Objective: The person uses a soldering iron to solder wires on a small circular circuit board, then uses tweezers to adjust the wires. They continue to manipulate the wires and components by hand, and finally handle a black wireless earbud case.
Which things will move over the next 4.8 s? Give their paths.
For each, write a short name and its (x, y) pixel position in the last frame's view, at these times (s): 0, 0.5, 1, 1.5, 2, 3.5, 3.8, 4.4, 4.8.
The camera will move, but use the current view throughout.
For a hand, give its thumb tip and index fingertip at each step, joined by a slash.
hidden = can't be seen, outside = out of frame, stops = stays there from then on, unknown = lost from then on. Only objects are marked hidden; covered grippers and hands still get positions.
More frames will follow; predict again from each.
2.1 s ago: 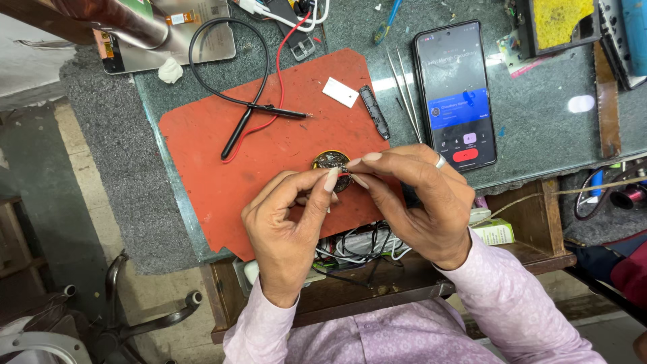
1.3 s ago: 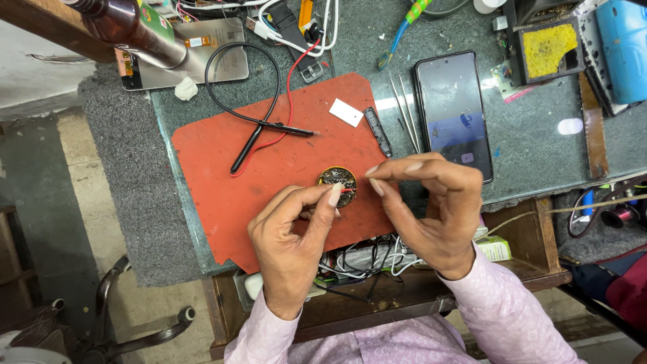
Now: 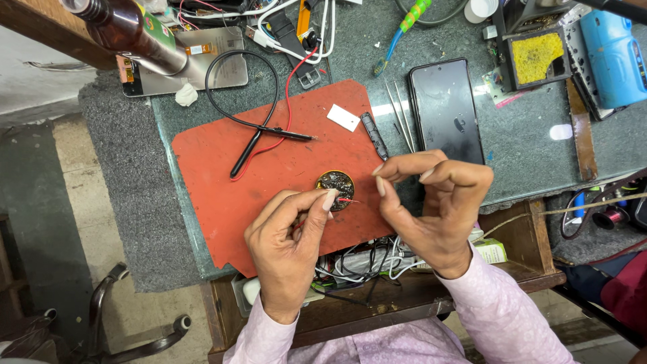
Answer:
short red wire piece: (344, 200) (348, 196) (334, 208) (334, 207) (329, 198) (332, 169) (344, 166) (362, 170) (361, 173)
black soldering iron: (619, 8) (619, 8) (619, 8) (619, 8) (619, 8) hidden (534, 173) (446, 212) (438, 205)
left hand: (328, 198)/(329, 192) (330, 194)/(333, 187) (346, 203)/(339, 196) (346, 198)/(341, 196) (343, 191)/(340, 189) (330, 174)/(328, 164) (336, 171)/(336, 165) (352, 180)/(352, 169) (354, 183)/(354, 172)
right hand: (382, 182)/(431, 176) (359, 204)/(385, 191) (372, 187)/(397, 190) (364, 198)/(390, 187) (400, 171)/(414, 173) outside (533, 154)/(521, 120) (411, 204)/(415, 190) (408, 203)/(412, 193)

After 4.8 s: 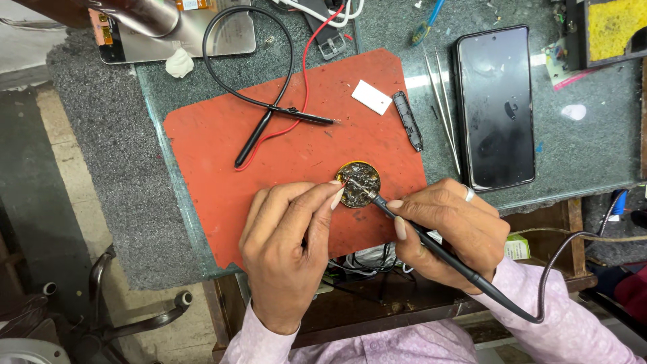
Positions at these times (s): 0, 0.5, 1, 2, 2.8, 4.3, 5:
short red wire piece: (340, 184) (339, 185) (339, 186) (337, 190) (338, 191) (318, 207) (324, 197)
black soldering iron: (435, 248) (427, 240) (430, 237) (415, 248) (404, 247) (403, 255) (406, 253)
left hand: (332, 196)/(331, 184) (334, 198)/(332, 184) (332, 196)/(331, 186) (328, 197)/(324, 187) (329, 199)/(326, 189) (332, 198)/(326, 192) (331, 197)/(312, 201)
right hand: (399, 213)/(402, 204) (396, 213)/(396, 204) (400, 211)/(401, 204) (380, 222)/(391, 209) (372, 228)/(380, 210) (368, 226)/(371, 216) (369, 228)/(374, 213)

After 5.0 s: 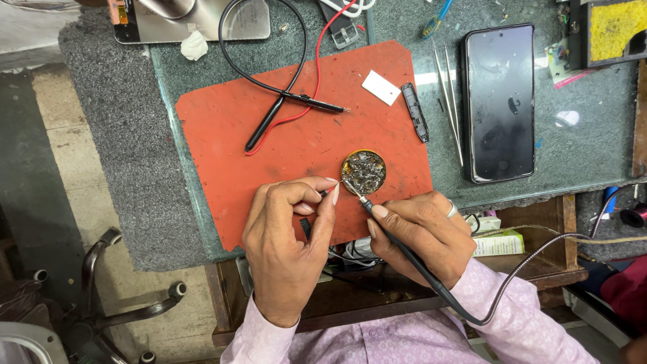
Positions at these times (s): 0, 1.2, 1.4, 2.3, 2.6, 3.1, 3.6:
left hand: (332, 193)/(312, 197) (334, 194)/(314, 200) (334, 194)/(314, 199) (335, 191)/(316, 197) (336, 191)/(315, 198) (333, 190)/(320, 192) (326, 192)/(318, 181)
right hand: (371, 223)/(376, 209) (371, 222)/(375, 210) (371, 222)/(376, 209) (372, 219)/(376, 207) (371, 221)/(377, 208) (371, 219)/(376, 207) (378, 216)/(389, 204)

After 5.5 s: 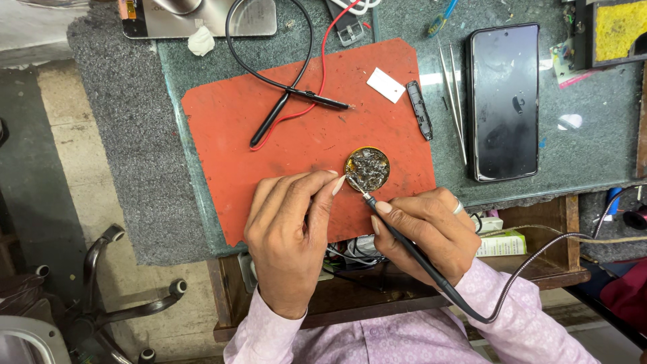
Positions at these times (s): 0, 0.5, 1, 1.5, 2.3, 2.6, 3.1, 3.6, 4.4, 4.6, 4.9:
short red wire piece: (341, 176) (341, 176) (338, 177) (339, 177) (342, 177) (341, 178) (312, 196) (373, 205) (384, 206) (385, 207) (393, 212)
black soldering iron: (414, 253) (414, 252) (413, 253) (411, 254) (412, 255) (411, 255) (422, 250) (473, 250) (469, 252) (466, 251) (467, 243)
left hand: (332, 183)/(326, 174) (333, 185)/(328, 175) (333, 186)/(328, 175) (334, 185)/(328, 175) (338, 187)/(332, 177) (338, 187)/(332, 177) (335, 188)/(329, 174) (356, 202)/(362, 192) (369, 205)/(372, 196) (372, 208)/(373, 198) (376, 214)/(373, 208)
right hand: (374, 220)/(381, 206) (372, 219)/(379, 207) (374, 219)/(381, 208) (372, 220)/(379, 210) (374, 220)/(379, 209) (373, 221)/(379, 210) (389, 217)/(400, 202) (411, 222)/(435, 208) (401, 228)/(432, 212) (402, 225)/(431, 213) (405, 215)/(428, 200)

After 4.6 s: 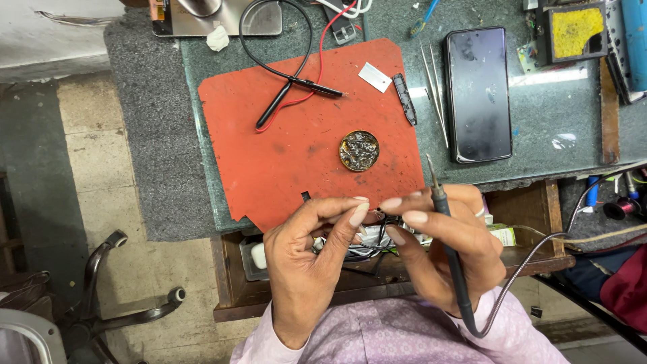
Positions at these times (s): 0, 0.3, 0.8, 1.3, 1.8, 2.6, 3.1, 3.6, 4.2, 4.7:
short red wire piece: (372, 211) (380, 216) (375, 218) (376, 218) (368, 221) (378, 228) (373, 219) (375, 216) (374, 221) (376, 225)
black soldering iron: (452, 249) (452, 241) (451, 243) (445, 239) (455, 240) (448, 244) (472, 244) (443, 260) (450, 253) (457, 246)
left hand: (359, 214)/(360, 203) (364, 219)/(360, 213) (359, 221)/(356, 217) (362, 225)/(360, 223) (353, 222)/(352, 221) (360, 229)/(360, 224) (360, 218)/(358, 217) (361, 221)/(356, 215) (382, 243)/(366, 195) (376, 238)/(372, 201)
right hand: (390, 228)/(416, 213) (392, 218)/(412, 201) (389, 231)/(411, 205) (389, 219)/(404, 200) (401, 216)/(419, 198) (389, 226)/(412, 208) (413, 221)/(441, 207) (374, 236)/(416, 221) (389, 226)/(416, 214) (394, 226)/(426, 214)

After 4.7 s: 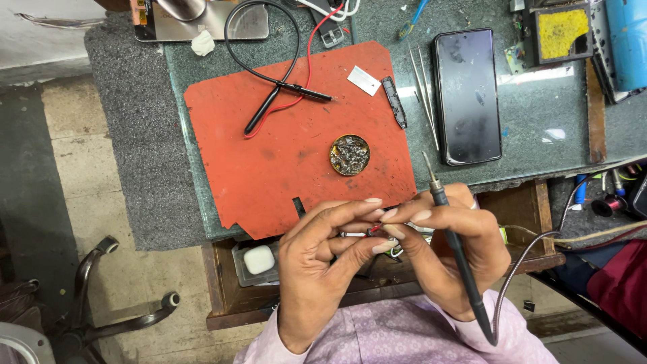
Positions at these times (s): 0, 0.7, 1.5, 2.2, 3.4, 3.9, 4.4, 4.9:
short red wire piece: (377, 227) (373, 233) (386, 234) (386, 229) (390, 221) (354, 207) (355, 197) (373, 209)
black soldering iron: (455, 249) (452, 260) (466, 278) (480, 261) (465, 255) outside outside hidden
left hand: (376, 240)/(373, 204) (388, 250)/(382, 214) (372, 243)/(363, 204) (376, 240)/(358, 188) (384, 235)/(344, 182) (355, 223)/(300, 184) (360, 212)/(315, 182) (373, 213)/(344, 208)
right hand: (394, 229)/(426, 218) (388, 241)/(424, 232) (392, 241)/(433, 256) (423, 228)/(458, 233) (400, 221)/(429, 217) outside outside (401, 248)/(431, 228)

